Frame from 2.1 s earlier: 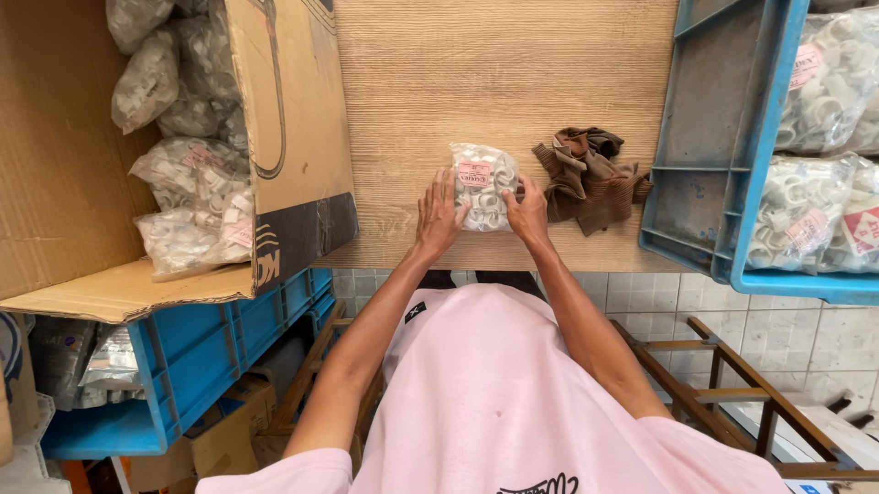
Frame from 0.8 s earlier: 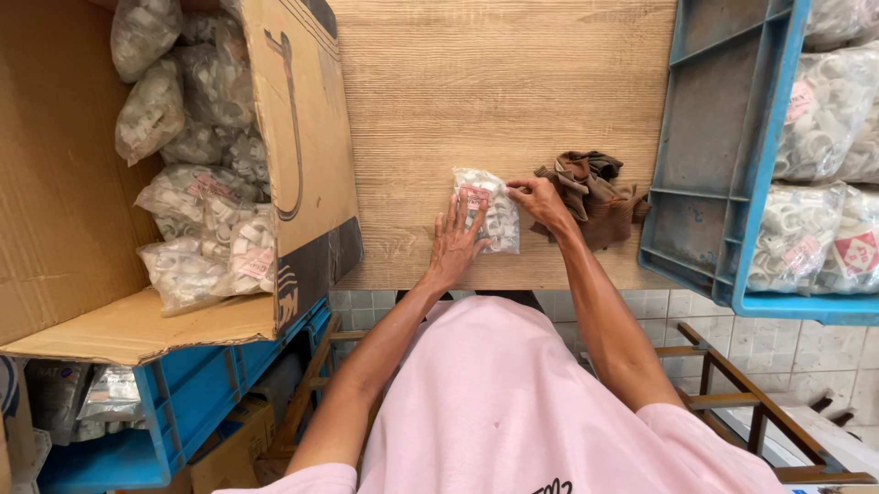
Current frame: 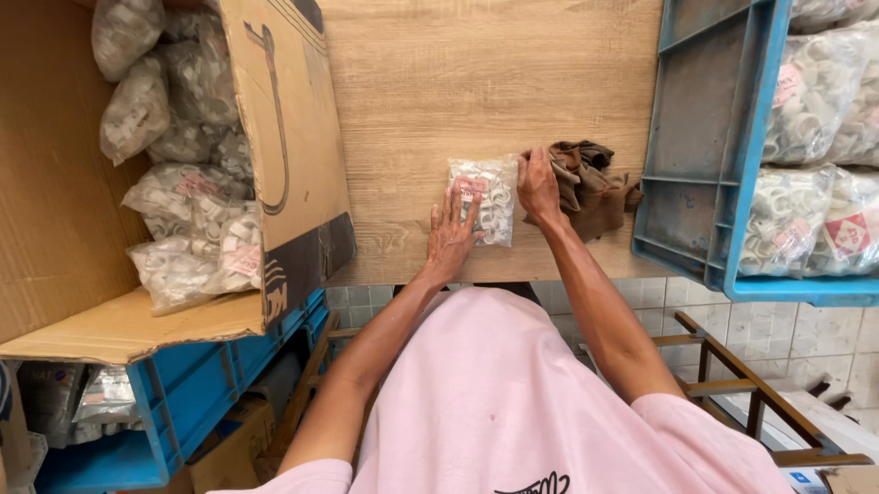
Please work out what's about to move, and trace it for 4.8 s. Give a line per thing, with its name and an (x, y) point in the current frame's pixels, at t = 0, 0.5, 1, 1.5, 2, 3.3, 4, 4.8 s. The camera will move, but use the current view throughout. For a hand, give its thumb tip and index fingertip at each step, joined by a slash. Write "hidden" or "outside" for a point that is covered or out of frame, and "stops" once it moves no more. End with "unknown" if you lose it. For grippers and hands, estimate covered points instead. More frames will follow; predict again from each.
brown cloth rag: (585, 188) (585, 188) (585, 188) (584, 190) (581, 190) (584, 193) (549, 186) (535, 186)
left hand: (483, 235)/(480, 195) (487, 235)/(472, 195) (477, 228)/(482, 197) (478, 233)/(482, 193) (461, 226)/(490, 196) (483, 216)/(473, 179) (484, 226)/(481, 189) (482, 222)/(480, 187)
right hand: (521, 159)/(523, 157) (503, 205)/(509, 204) (552, 198)/(559, 175) (556, 187)/(576, 159) (561, 197)/(572, 161) (552, 185)/(582, 148) (529, 186)/(516, 163) (506, 193)/(491, 176)

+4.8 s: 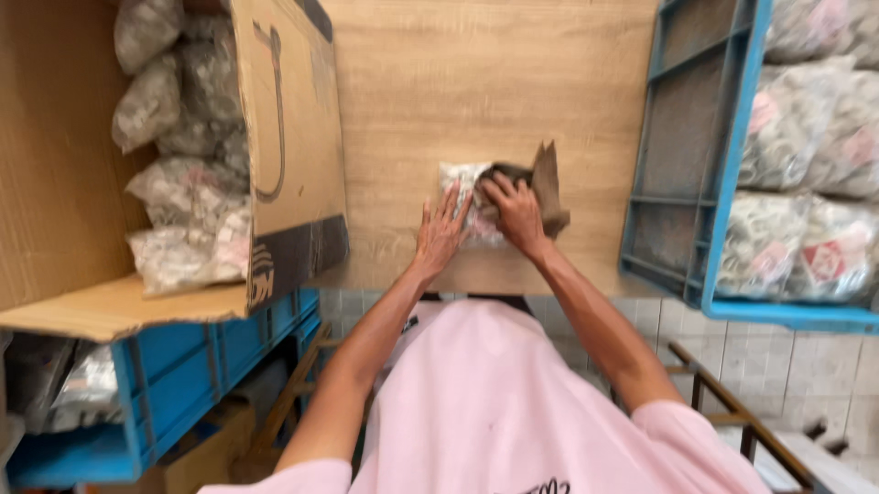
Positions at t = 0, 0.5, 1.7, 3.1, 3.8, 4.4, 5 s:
brown cloth rag: (525, 195) (528, 202) (521, 192) (495, 182) (530, 186) (528, 205) (538, 198)
left hand: (473, 229)/(472, 193) (474, 230)/(474, 193) (473, 232)/(473, 198) (475, 241)/(475, 224) (476, 239)/(483, 211) stops
right hand: (497, 201)/(483, 183) (492, 223)/(488, 195) (486, 206)/(480, 182) (461, 179)/(451, 166) (488, 195)/(488, 169) (493, 229)/(490, 197) (510, 200)/(504, 168)

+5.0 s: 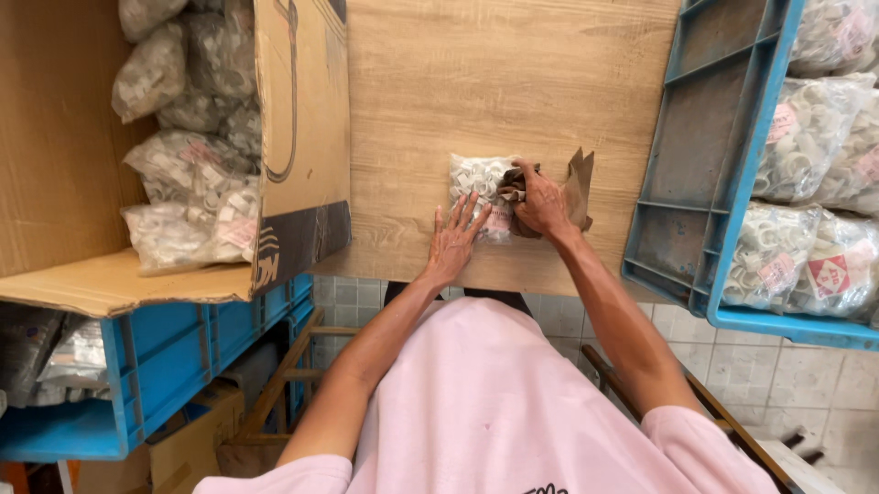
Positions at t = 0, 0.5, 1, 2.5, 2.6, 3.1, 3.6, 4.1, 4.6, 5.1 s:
brown cloth rag: (547, 196) (553, 200) (543, 194) (538, 207) (535, 215) (534, 220) (509, 177) (548, 187) (555, 205) (557, 180)
left hand: (480, 234)/(491, 206) (483, 233)/(486, 198) (481, 236)/(476, 190) (480, 236)/(476, 189) (478, 235)/(476, 189) (476, 236)/(475, 191) (495, 253)/(494, 225) (492, 246)/(499, 214) (474, 227)/(486, 199) (472, 227)/(485, 200)
right hand: (518, 197)/(515, 165) (522, 203)/(523, 165) (507, 204)/(501, 174) (503, 222)/(492, 191) (503, 235)/(487, 214) (499, 241)/(490, 218) (482, 199)/(466, 186) (516, 190)/(511, 171) (528, 206)/(519, 190) (520, 168)/(519, 153)

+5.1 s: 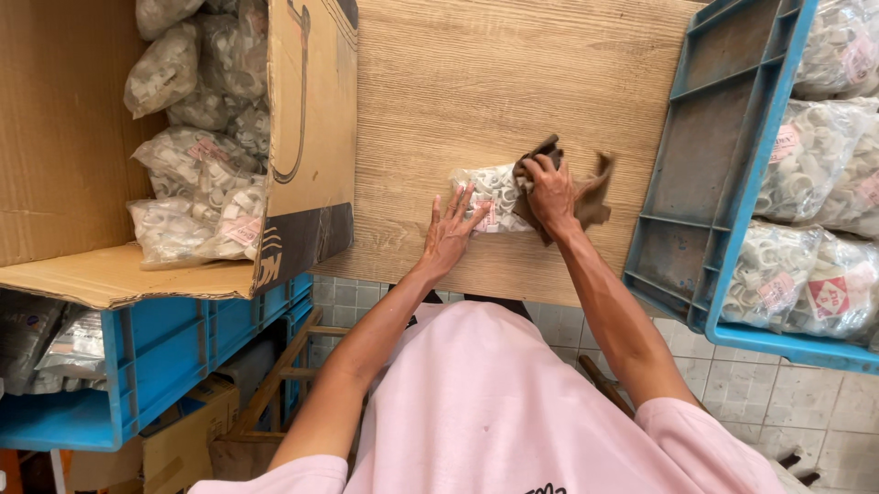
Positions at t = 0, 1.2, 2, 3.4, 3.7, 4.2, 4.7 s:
brown cloth rag: (560, 189) (576, 203) (554, 221) (558, 200) (544, 197) (529, 176) (550, 181)
left hand: (474, 233)/(488, 206) (461, 224)/(485, 214) (491, 234)/(484, 184) stops
right hand: (524, 176)/(524, 161) (535, 187)/(535, 175) (520, 228)/(505, 209) (532, 186)/(522, 159) (495, 186)/(500, 169) (497, 179)/(484, 168) (515, 170)/(510, 162)

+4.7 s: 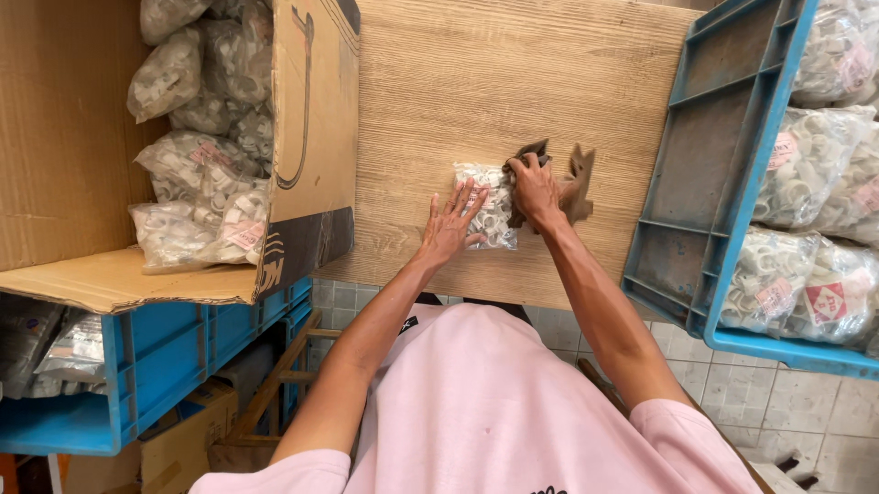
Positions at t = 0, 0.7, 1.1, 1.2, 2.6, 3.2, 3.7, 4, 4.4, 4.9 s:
brown cloth rag: (549, 185) (549, 198) (534, 191) (546, 189) (539, 202) (532, 188) (541, 188) (540, 189) (550, 193) (551, 204)
left hand: (483, 239)/(486, 191) (483, 240)/(486, 193) (483, 240)/(486, 193) (483, 240)/(487, 194) (483, 235)/(480, 196) (476, 238)/(484, 198) (474, 236)/(483, 198) (476, 235)/(483, 198) (477, 237)/(484, 199) (480, 237)/(462, 182)
right hand: (514, 175)/(510, 167) (514, 194)/(509, 176) (499, 184)/(493, 173) (508, 180)/(503, 168) (505, 201)/(499, 183) (496, 174)/(492, 166) (518, 173)/(510, 166) (506, 178)/(500, 169) (528, 192)/(516, 172) (517, 204)/(506, 177)

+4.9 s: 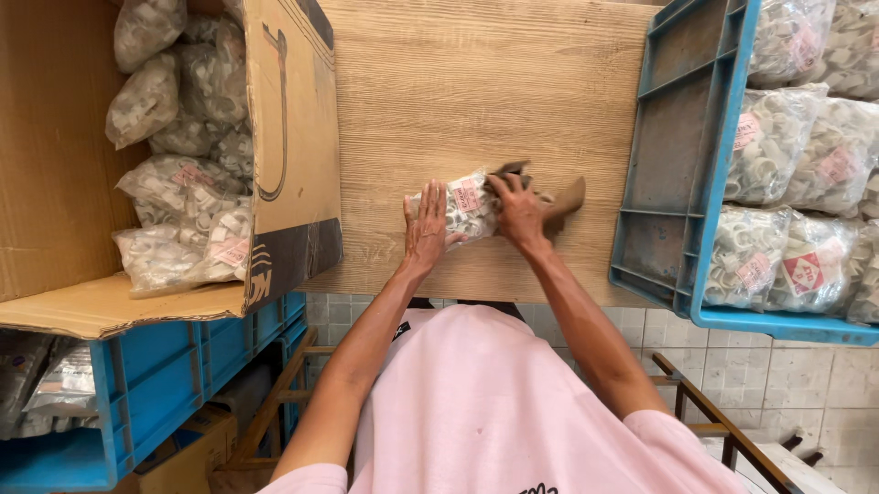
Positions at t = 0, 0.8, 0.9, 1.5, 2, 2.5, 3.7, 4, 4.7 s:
brown cloth rag: (532, 200) (497, 207) (514, 213) (560, 205) (563, 205) (563, 205) (563, 205) (564, 203) (518, 196)
left hand: (466, 238)/(444, 185) (458, 236)/(437, 192) (461, 237)/(438, 191) (462, 229)/(428, 200) (486, 238)/(458, 201) (463, 219)/(439, 200) (469, 239)/(474, 204) (466, 241)/(481, 215) (470, 241)/(479, 212)
right hand: (499, 203)/(487, 178) (460, 233)/(449, 212) (481, 242)/(467, 226) (512, 217)/(512, 189) (472, 204)/(476, 217) (476, 221)/(492, 202) (514, 203)/(535, 163) (539, 195)/(536, 170) (500, 212)/(482, 185)

